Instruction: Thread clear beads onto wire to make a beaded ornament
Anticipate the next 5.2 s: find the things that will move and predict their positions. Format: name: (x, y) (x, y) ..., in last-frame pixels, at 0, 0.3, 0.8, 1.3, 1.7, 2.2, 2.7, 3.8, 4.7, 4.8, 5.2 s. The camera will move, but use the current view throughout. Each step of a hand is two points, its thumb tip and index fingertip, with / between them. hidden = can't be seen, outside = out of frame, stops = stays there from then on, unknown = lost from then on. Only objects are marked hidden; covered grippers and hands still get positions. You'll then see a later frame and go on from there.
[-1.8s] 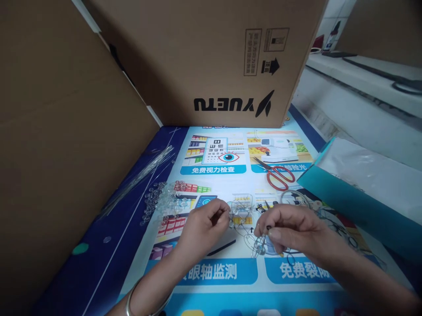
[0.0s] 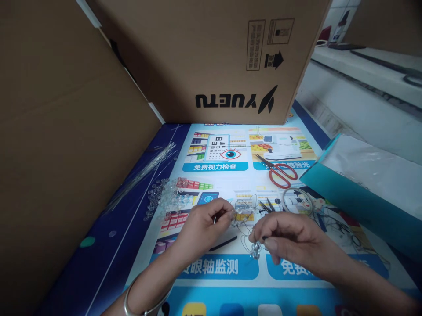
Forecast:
wire ornament with clear beads: (249, 235) (248, 236) (248, 235) (248, 236) (248, 236) (248, 235) (250, 235) (248, 225) stops
left hand: (231, 214)/(233, 219) (229, 215)/(234, 220) (229, 215)/(234, 219) (232, 212)/(233, 216) (229, 211)/(232, 215) (229, 213)/(233, 215) (228, 214)/(232, 218) (230, 212)/(235, 212) (233, 214)/(237, 212) (234, 214)/(237, 210) (236, 216)/(244, 209)
right hand: (265, 241)/(262, 244) (266, 241)/(264, 244) (266, 241)/(263, 244) (266, 241)/(263, 246) (266, 242)/(263, 245) (269, 241)/(268, 246) (270, 240)/(268, 243) (262, 250)/(253, 244) (261, 246)/(252, 244) stops

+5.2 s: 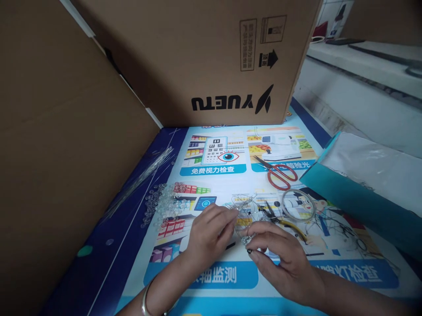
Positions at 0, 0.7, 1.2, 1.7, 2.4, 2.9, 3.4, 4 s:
wire ornament with clear beads: (243, 231) (242, 232) (240, 233) (241, 233) (242, 231) (247, 234) (244, 232) (247, 221)
left hand: (231, 222)/(240, 215) (232, 228)/(243, 221) (232, 228)/(242, 222) (227, 222)/(236, 216) (223, 215)/(228, 208) (225, 214)/(225, 214) (225, 212)/(227, 213) (224, 213)/(233, 204)
right hand: (257, 254)/(248, 251) (255, 253)/(246, 250) (255, 255)/(247, 252) (255, 254)/(248, 252) (261, 249)/(253, 246) (267, 241)/(263, 243) (263, 228)/(259, 227) (265, 215)/(262, 213)

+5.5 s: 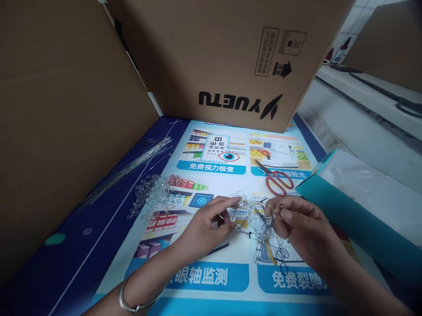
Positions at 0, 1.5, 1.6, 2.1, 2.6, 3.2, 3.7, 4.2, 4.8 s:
wire ornament with clear beads: (260, 223) (254, 224) (255, 224) (255, 229) (255, 229) (254, 229) (254, 229) (255, 232) (250, 237)
left hand: (231, 223)/(242, 199) (235, 221)/(236, 207) (235, 221)/(237, 207) (236, 222)/(239, 207) (235, 220)/(238, 209) (235, 220)/(238, 212) (236, 222)/(237, 215) (236, 224)/(236, 218) (235, 219)/(238, 223)
right hand: (282, 213)/(278, 213) (272, 211)/(270, 209) (272, 211)/(269, 210) (274, 218)/(272, 223) (273, 220)/(271, 224) (272, 220)/(270, 223) (274, 219)/(272, 223) (278, 232)/(282, 243) (265, 231)/(262, 235)

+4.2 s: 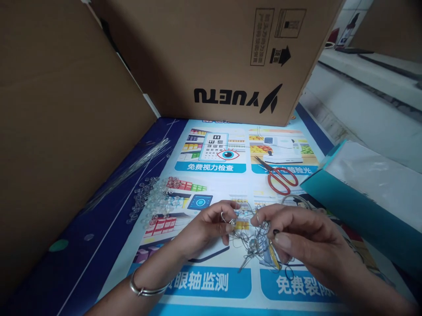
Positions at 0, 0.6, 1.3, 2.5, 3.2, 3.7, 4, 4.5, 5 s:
wire ornament with clear beads: (253, 238) (247, 244) (248, 232) (248, 228) (249, 224) (248, 225) (251, 229) (250, 228) (248, 227)
left hand: (234, 228)/(234, 221) (232, 222)/(235, 226) (243, 241)/(247, 236) (246, 242)/(254, 240) (243, 243)/(257, 242) (246, 256)/(263, 245) (241, 243)/(249, 239) (240, 239)/(247, 240) (237, 236)/(242, 237)
right hand: (278, 240)/(282, 253) (263, 238)/(261, 242) (251, 269)/(242, 259) (264, 239)/(260, 241) (261, 231)/(254, 234) (262, 232)/(261, 243) (264, 231)/(267, 243) (256, 237)/(257, 245) (258, 235)/(257, 244)

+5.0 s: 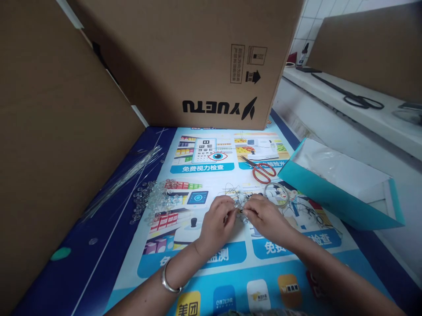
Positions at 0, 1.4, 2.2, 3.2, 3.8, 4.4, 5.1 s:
wire ornament with clear beads: (239, 205) (239, 206) (240, 206) (225, 185) stops
left hand: (232, 213)/(235, 212) (236, 210)/(239, 211) (236, 214)/(241, 210) (225, 195)/(227, 199) (223, 190)/(229, 183) (221, 192)/(226, 190) (221, 193)/(224, 197)
right hand: (247, 210)/(247, 216) (246, 210)/(244, 214) (248, 208)/(244, 209) (234, 185)/(231, 186) (236, 182)/(235, 184) (232, 191)/(230, 193) (230, 187)/(223, 185)

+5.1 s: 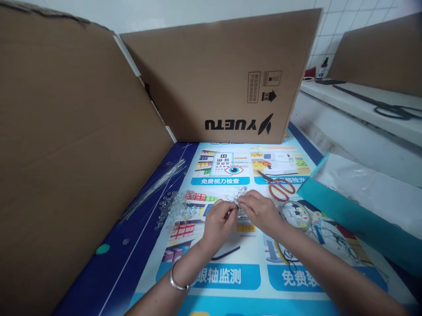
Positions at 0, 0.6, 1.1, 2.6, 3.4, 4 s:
wire ornament with clear beads: (239, 203) (238, 203) (235, 203) (238, 213) (240, 210) (239, 208)
left hand: (234, 209)/(238, 213) (231, 209)/(234, 213) (230, 205)/(233, 204) (236, 210)/(236, 209) (234, 213)/(236, 214) (234, 215)/(240, 200)
right hand: (244, 204)/(237, 201) (247, 200)/(242, 200) (241, 208)/(238, 193) (239, 212)/(235, 207) (242, 207)/(240, 209) (246, 215)/(243, 219)

